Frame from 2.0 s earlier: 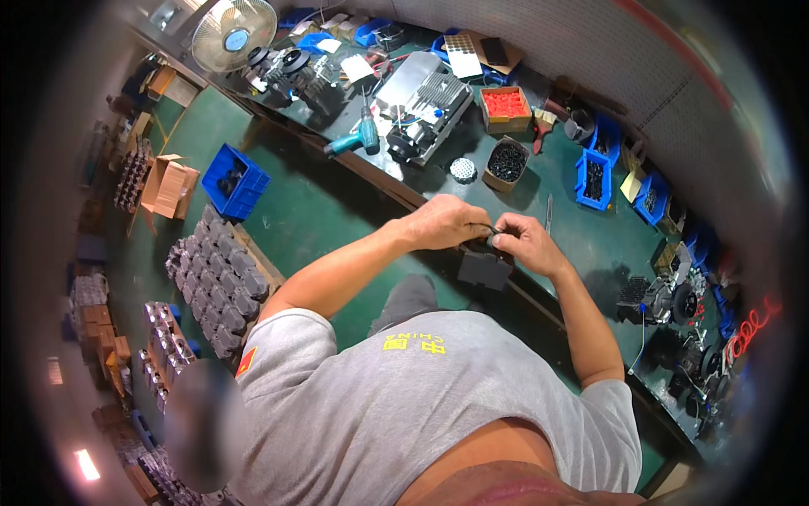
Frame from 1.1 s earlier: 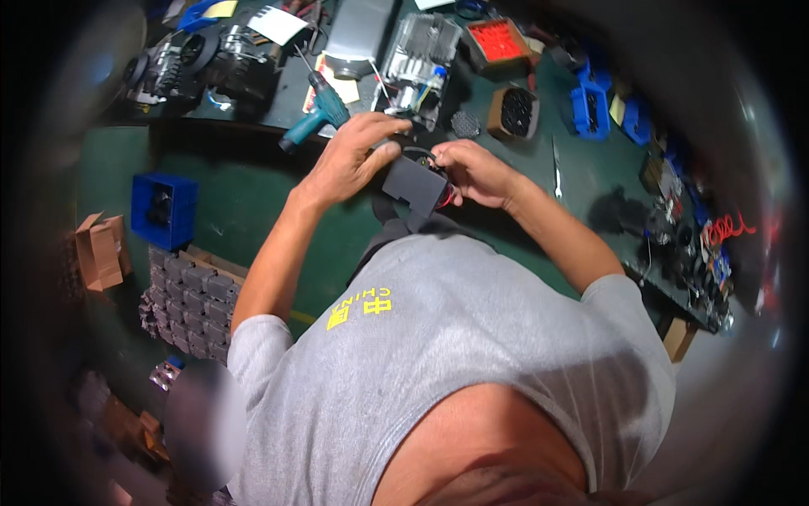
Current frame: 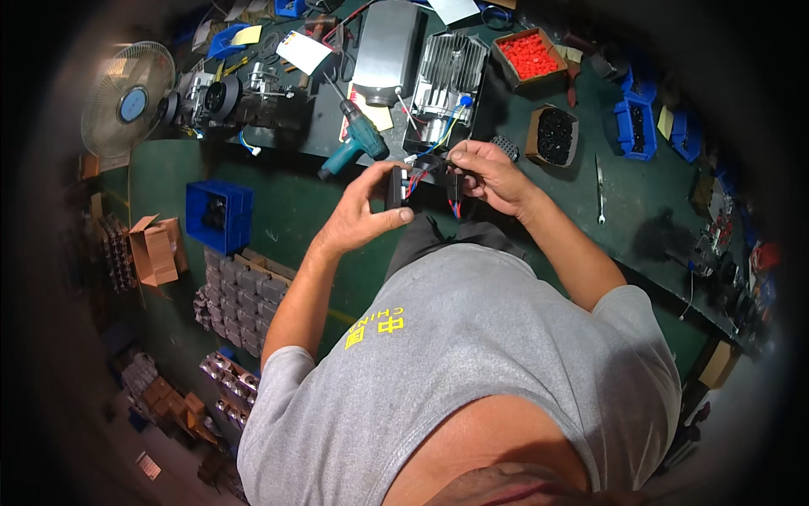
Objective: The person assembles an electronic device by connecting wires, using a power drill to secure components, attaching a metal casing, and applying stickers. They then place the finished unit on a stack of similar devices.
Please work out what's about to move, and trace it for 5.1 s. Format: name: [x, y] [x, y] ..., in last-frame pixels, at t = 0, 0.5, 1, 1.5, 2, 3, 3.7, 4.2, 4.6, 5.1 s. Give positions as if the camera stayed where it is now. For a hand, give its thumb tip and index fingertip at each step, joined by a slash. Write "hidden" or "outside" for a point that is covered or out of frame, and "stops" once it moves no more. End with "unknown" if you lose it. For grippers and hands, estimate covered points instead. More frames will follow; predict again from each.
black control module with wire harness: [399, 186] [386, 179] [391, 172] [398, 163] [402, 155] [457, 170] [488, 137] [493, 132] [492, 131] [462, 148]
wire with red connector: [398, 90] [398, 90] [398, 90] [398, 90] [398, 90] [399, 102] [421, 102] [463, 114] [466, 116] hidden
left hand: [413, 214]/[406, 168] [399, 201]/[384, 156] [404, 193]/[395, 151] [403, 183]/[398, 139] [410, 176]/[406, 130] [405, 113]/[398, 98] [427, 108]/[422, 105] [465, 122]/[465, 114] [466, 124]/[466, 117] [440, 138]/[442, 141]
right hand: [455, 156]/[453, 163] [447, 186]/[444, 185] [424, 158]/[414, 148] [423, 150]/[419, 149] [422, 145]/[428, 156] [467, 162]/[471, 168] [499, 125]/[484, 129] [502, 119]/[495, 133] [503, 119]/[494, 131] [475, 138]/[472, 144]

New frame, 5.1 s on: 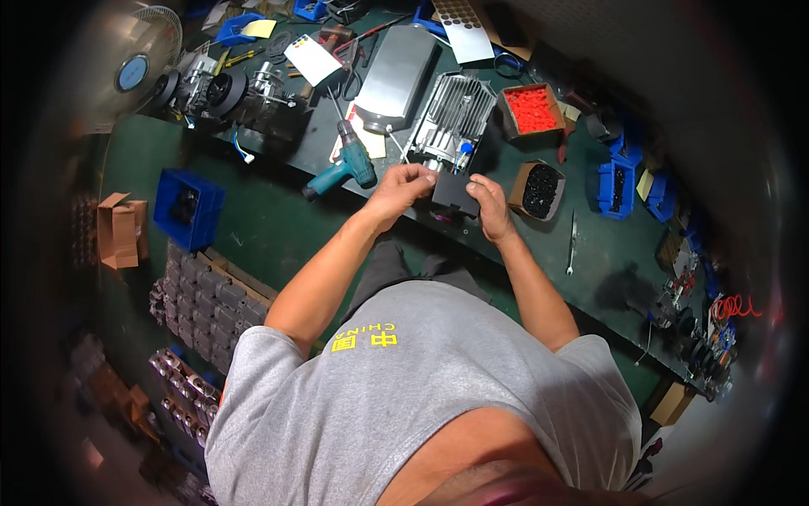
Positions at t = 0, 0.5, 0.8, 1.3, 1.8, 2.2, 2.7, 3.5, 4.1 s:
black control module with wire harness: [455, 192] [447, 194] [472, 174] [474, 173] [470, 172] [457, 174] [431, 189] [434, 165] [437, 171]
white lead with small plug: [388, 128] [388, 128] [392, 129] [446, 161] [444, 164] [431, 171] hidden hidden hidden
left hand: [437, 181]/[437, 184] [432, 176]/[426, 184] [394, 129]/[405, 132] [445, 166]/[448, 165] [446, 172]/[445, 167] [432, 175]/[434, 171] [414, 182]/[411, 185] [419, 156]/[416, 165] [422, 166]/[414, 170]
right hand: [470, 185]/[465, 190] [463, 187]/[458, 195] [484, 167]/[472, 179] [484, 162]/[473, 175] [481, 163]/[470, 173] [471, 165]/[462, 173] [450, 184]/[449, 186] [448, 179]/[465, 194] [450, 182]/[458, 190]

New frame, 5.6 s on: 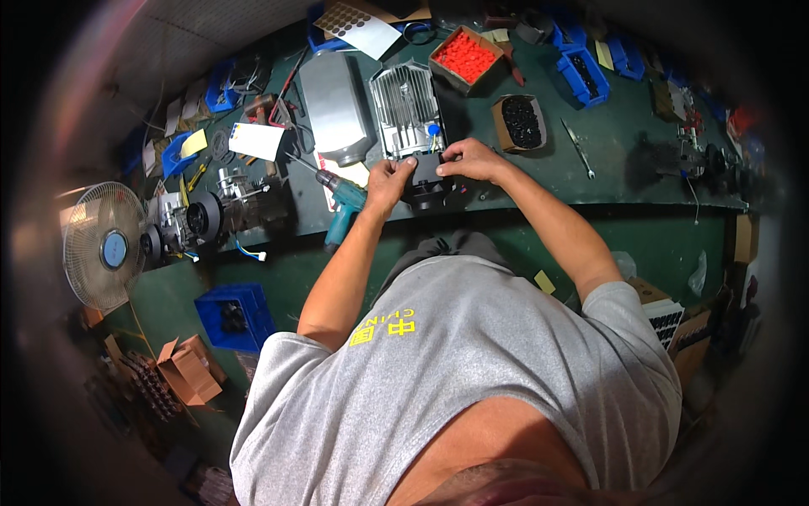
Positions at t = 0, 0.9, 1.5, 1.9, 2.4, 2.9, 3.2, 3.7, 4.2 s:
left hand: [414, 160]/[404, 174] [428, 164]/[398, 160] stops
right hand: [439, 172]/[444, 162] [461, 176]/[454, 165] [452, 164]/[454, 170] [444, 163]/[452, 171] [445, 167]/[457, 172] [449, 167]/[461, 170] [449, 164]/[455, 167] [455, 191]/[457, 180] [446, 166]/[448, 170]

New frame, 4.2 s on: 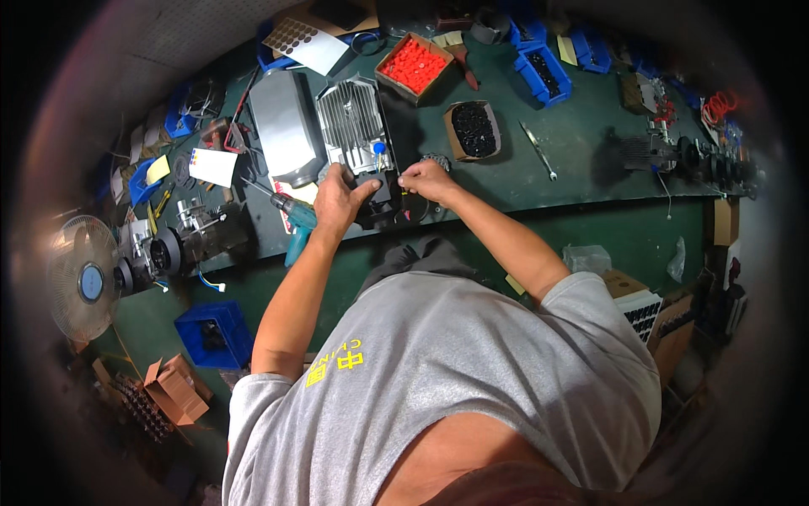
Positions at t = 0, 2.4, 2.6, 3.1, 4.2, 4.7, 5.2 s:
teal cordless drill: [301, 216] [291, 285] [270, 281] [253, 238] [307, 170] [315, 167] [282, 237]
left hand: [377, 185]/[348, 182] [317, 290]/[311, 279] [299, 289]/[295, 274] [281, 256]/[274, 234] [308, 202]/[302, 181] [312, 200]/[307, 177] [296, 249]/[277, 225]
right hand: [398, 180]/[401, 183] [390, 174]/[385, 172] [383, 175]/[378, 176] [372, 174]/[360, 168] [382, 184]/[375, 178] [374, 193]/[367, 190] [371, 195]/[367, 187]

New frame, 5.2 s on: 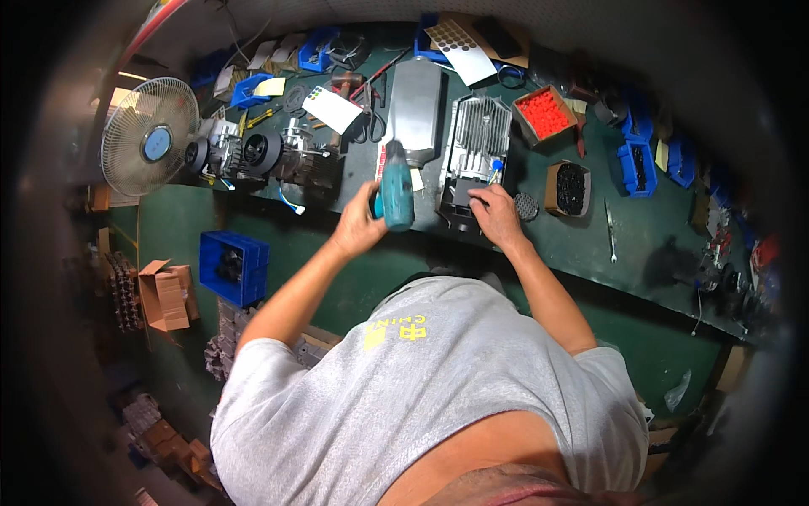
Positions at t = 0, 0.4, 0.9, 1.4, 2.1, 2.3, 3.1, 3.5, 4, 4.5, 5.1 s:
left hand: [392, 212]/[386, 183] [381, 222]/[373, 198] [376, 219]/[365, 190] [404, 262]/[394, 236] [525, 171]/[529, 155] [527, 178]/[529, 166] [492, 167]/[487, 161] [484, 162]/[481, 154] [473, 161]/[465, 150] [442, 150]/[439, 147] [454, 169]/[451, 154]
right hand: [475, 202]/[473, 194] [504, 198]/[503, 190] [549, 133]/[549, 126] [539, 124]/[538, 118] [537, 162]/[532, 151] [534, 170]/[528, 160] [500, 162]/[502, 161] [497, 159]/[497, 158] [484, 153]/[479, 149] [457, 147]/[450, 145] [465, 163]/[460, 163]

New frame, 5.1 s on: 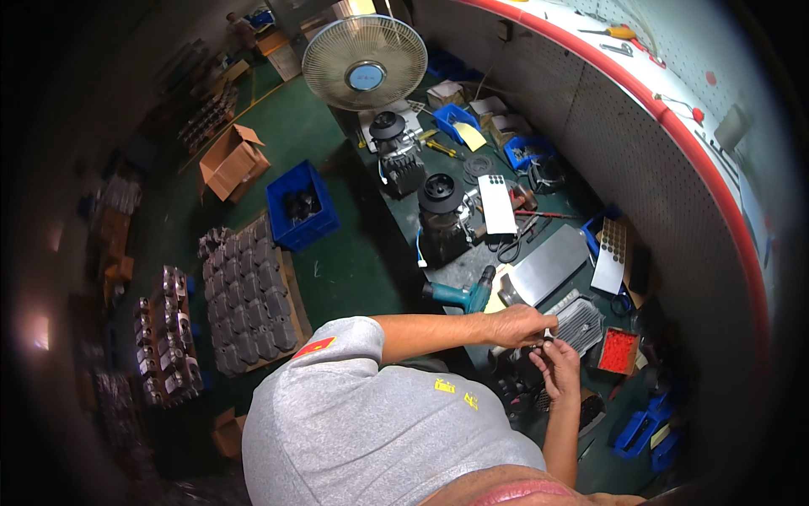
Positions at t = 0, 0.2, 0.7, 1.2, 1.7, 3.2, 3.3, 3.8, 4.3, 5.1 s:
small red cap: hidden hidden [571, 319] [580, 304] stops
small red cap: hidden hidden hidden hidden hidden hidden [607, 344] [589, 360] [584, 359] [576, 359]
left hand: [541, 340]/[548, 329] [543, 336]/[547, 328] [562, 318]/[559, 322] [572, 302]/[568, 307] [574, 299]/[570, 303] [558, 339]/[565, 328] [573, 347]/[582, 334] [586, 364]/[593, 358] [572, 366]/[572, 360] [575, 361]/[574, 359]
right hand: [548, 341]/[545, 337] [552, 337]/[548, 331] [565, 323]/[560, 323] [573, 309]/[569, 307] [571, 312]/[573, 306] [614, 342]/[612, 344] [611, 347]/[607, 348] [592, 363]/[586, 364] [576, 362]/[571, 365] [577, 366]/[573, 362]

